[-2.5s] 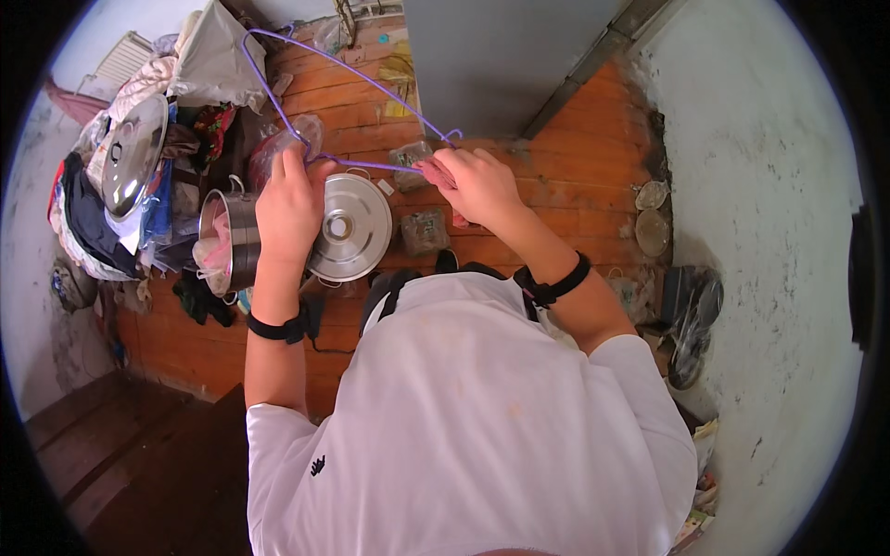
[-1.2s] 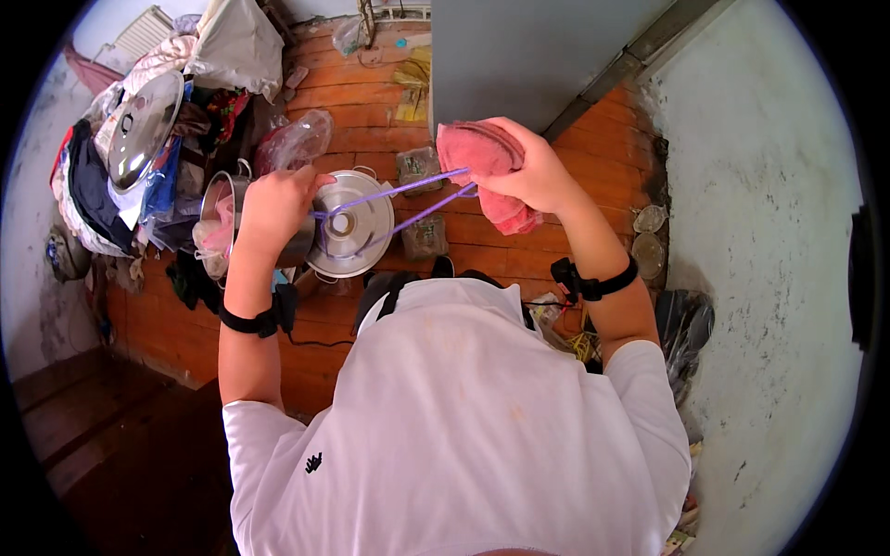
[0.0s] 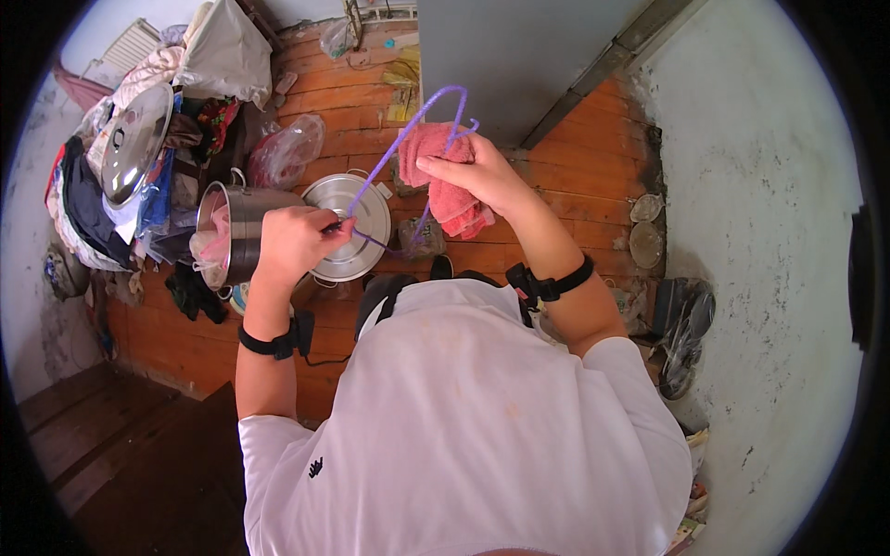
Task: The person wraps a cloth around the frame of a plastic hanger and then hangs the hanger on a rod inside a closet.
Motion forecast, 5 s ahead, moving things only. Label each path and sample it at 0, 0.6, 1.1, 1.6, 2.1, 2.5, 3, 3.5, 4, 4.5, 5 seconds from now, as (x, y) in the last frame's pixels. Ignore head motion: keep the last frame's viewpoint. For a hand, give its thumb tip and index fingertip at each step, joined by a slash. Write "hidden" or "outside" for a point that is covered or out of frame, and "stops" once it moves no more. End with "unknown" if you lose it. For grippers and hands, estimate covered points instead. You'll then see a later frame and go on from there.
purple plastic hanger: (403, 174) (342, 143) (316, 144) (311, 130) (330, 133) (328, 126) (361, 123) (361, 124) (424, 115) (435, 149) (428, 145)
pink cloth: (445, 178) (435, 202) (457, 196) (463, 160) (455, 160) (451, 141) (393, 176) (427, 175) (419, 191) (439, 169) (436, 163)
left hand: (350, 224)/(329, 231) (309, 198)/(295, 206) (297, 197)/(296, 215) (309, 181)/(316, 200) (361, 194)/(359, 205) (350, 194)/(358, 208) (387, 193)/(388, 207) (366, 197)/(369, 207) (397, 210)/(394, 207) (382, 219)/(383, 216) (386, 217)/(376, 221)
right hand: (424, 165)/(420, 146) (419, 212)/(424, 186) (431, 190)/(427, 166) (472, 125)/(458, 118) (468, 125)/(459, 122) (467, 159)/(465, 120) (394, 181)/(408, 168) (429, 181)/(435, 163) (394, 182)/(402, 157) (429, 136)/(430, 124) (424, 141)/(424, 125)

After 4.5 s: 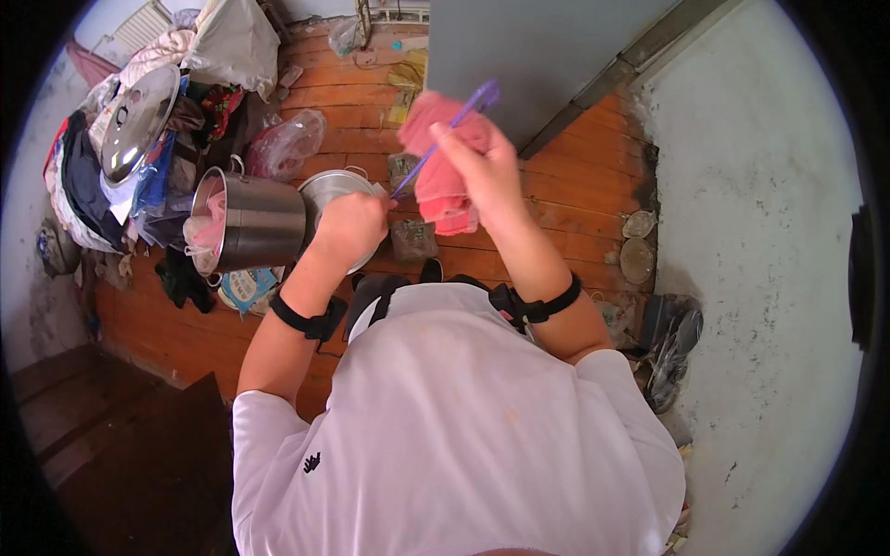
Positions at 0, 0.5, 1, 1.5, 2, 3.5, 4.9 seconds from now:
purple plastic hanger: (438, 145) (432, 140) (362, 120) (371, 122) (330, 125) (379, 142) (403, 162)
pink cloth: (442, 163) (440, 157) (422, 184) (390, 175) (453, 149) (450, 148) (380, 66)
left hand: (380, 211)/(381, 209) (384, 209)/(374, 213) (347, 175)/(347, 196) (365, 178)/(369, 199) (306, 168)/(320, 191) (342, 178)/(328, 203) (360, 207)/(327, 219)
right hand: (435, 130)/(436, 119) (430, 133)/(430, 120) (423, 203)/(426, 171) (409, 197)/(402, 150) (469, 173)/(453, 137) (469, 147)/(434, 125) (416, 88)/(385, 34)

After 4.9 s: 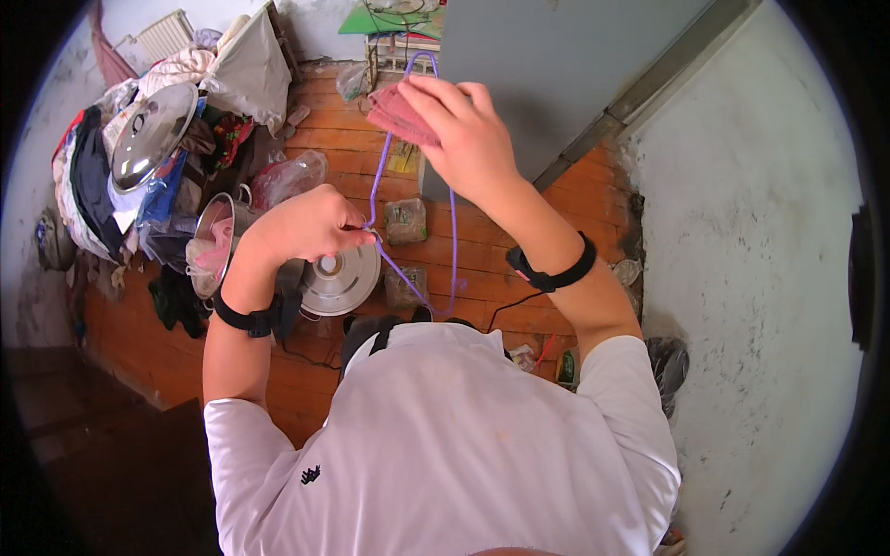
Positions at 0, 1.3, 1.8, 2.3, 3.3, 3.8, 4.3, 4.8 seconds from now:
purple plastic hanger: (413, 202) (422, 204) (403, 218) (412, 211) (411, 143) (373, 145) (369, 178) (416, 215)
pink cloth: (400, 115) (427, 108) (443, 238) (478, 266) (388, 195) (451, 207) (479, 217) (450, 182)
left hand: (371, 239)/(340, 247) (378, 243)/(347, 250) (364, 245)/(333, 257) (368, 238)/(345, 249) (365, 210)/(370, 214) (342, 183)/(345, 200) (330, 208)/(325, 227) (372, 255)/(348, 269)
right hand: (428, 138)/(408, 88) (455, 130)/(438, 86) (466, 252)/(442, 222) (494, 263)/(472, 238) (412, 216)/(389, 177) (470, 223)/(449, 197) (495, 223)/(473, 202) (470, 186)/(444, 162)

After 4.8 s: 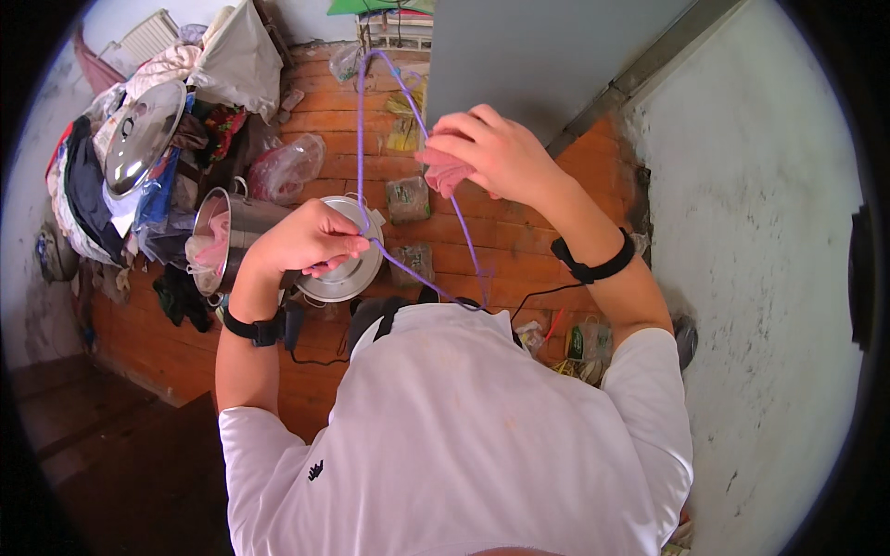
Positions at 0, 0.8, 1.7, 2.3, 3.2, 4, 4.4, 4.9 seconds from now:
purple plastic hanger: (410, 202) (403, 180) (355, 119) (351, 132) (411, 170) (393, 126) (381, 123) (353, 127)
pink cloth: (445, 164) (439, 74) (361, 198) (453, 183) (441, 115) (370, 181) (382, 180) (454, 179)
left hand: (366, 246)/(342, 262) (364, 232)/(341, 252) (338, 191)/(336, 207) (348, 188)/(344, 207) (386, 216)/(380, 222) (366, 190)/(368, 200) (346, 173)/(360, 178) (320, 171)/(341, 172)
right hand: (467, 166)/(437, 143) (431, 61)/(431, 30) (394, 213)/(369, 180) (447, 171)/(443, 140) (442, 107)/(456, 64) (386, 196)/(362, 160) (402, 204)/(377, 162) (465, 197)/(450, 164)

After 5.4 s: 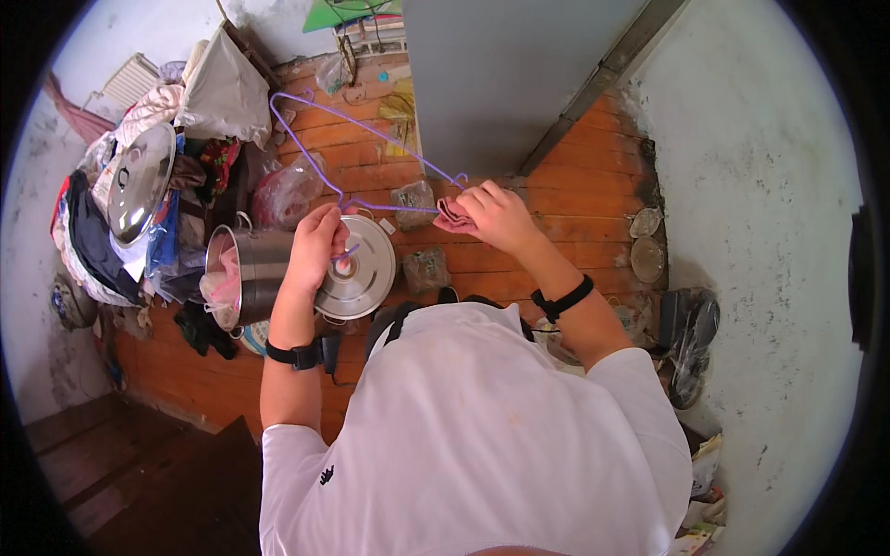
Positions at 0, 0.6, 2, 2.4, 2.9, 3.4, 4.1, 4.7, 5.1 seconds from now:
purple plastic hanger: (362, 170) (472, 237) (360, 213) (343, 207) (276, 217) (251, 202) (238, 235) (279, 259) (274, 249)
pink cloth: (453, 214) (514, 265) (471, 229) (461, 221) (397, 202) (284, 248) (339, 226) (252, 224) (230, 204)
left hand: (335, 207)/(349, 209) outside (368, 244)/(387, 244) (342, 235)/(361, 258) (284, 252)/(300, 287) (255, 232)/(276, 269) (263, 270)/(275, 301) (313, 281)/(305, 294) (304, 266)/(297, 277)
right hand: (461, 213)/(466, 202) (513, 271)/(516, 256) (486, 221)/(481, 213) (473, 225)/(462, 208) (417, 219)/(392, 180) (302, 264)/(274, 226) (332, 216)/(343, 180) (242, 215)/(250, 178) (246, 222)/(226, 177)

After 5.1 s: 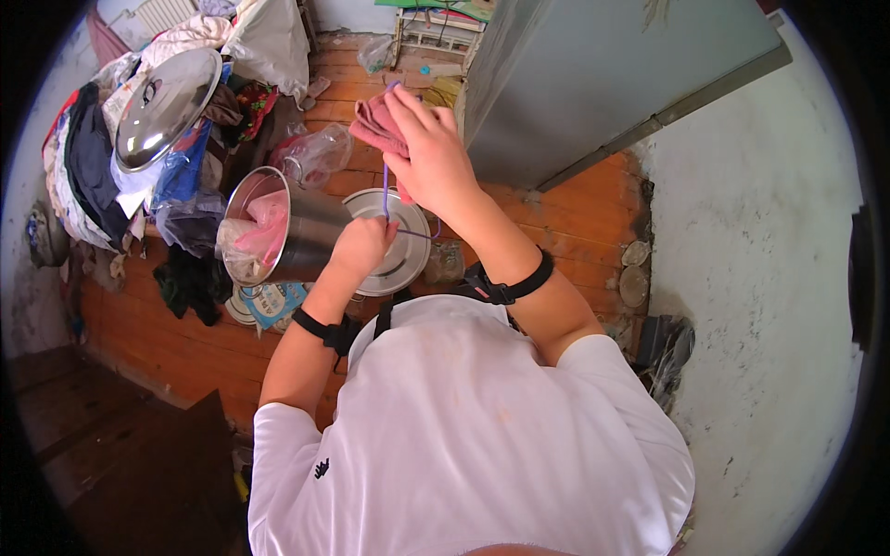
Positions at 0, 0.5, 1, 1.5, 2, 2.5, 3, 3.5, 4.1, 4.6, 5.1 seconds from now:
purple plastic hanger: (389, 195) (388, 122) (374, 126) (371, 139) (392, 177) (417, 214) (432, 247) (420, 262) (425, 254) (425, 263) (436, 265)
pink cloth: (382, 128) (390, 187) (396, 181) (440, 187) (492, 197) (508, 209) (470, 189) (433, 232) (457, 231) (460, 209) (501, 222)
left hand: (397, 223)/(381, 234) (381, 190)/(386, 178) (355, 164)/(372, 186) (358, 169)/(379, 196) (347, 176)/(335, 143) (350, 213)/(330, 231) (380, 249)/(351, 265) (378, 255)/(347, 274) (372, 256)/(344, 274) (384, 271)/(355, 285) (383, 276)/(355, 291)
right hand: (390, 153)/(394, 98) (398, 207)/(382, 167) (413, 201)/(396, 162) (451, 195)/(448, 172) (493, 198)/(487, 180) (500, 209)/(501, 193) (473, 182)/(486, 160) (447, 246)/(434, 214) (455, 228)/(457, 204) (458, 185)/(471, 180) (497, 207)/(507, 198)

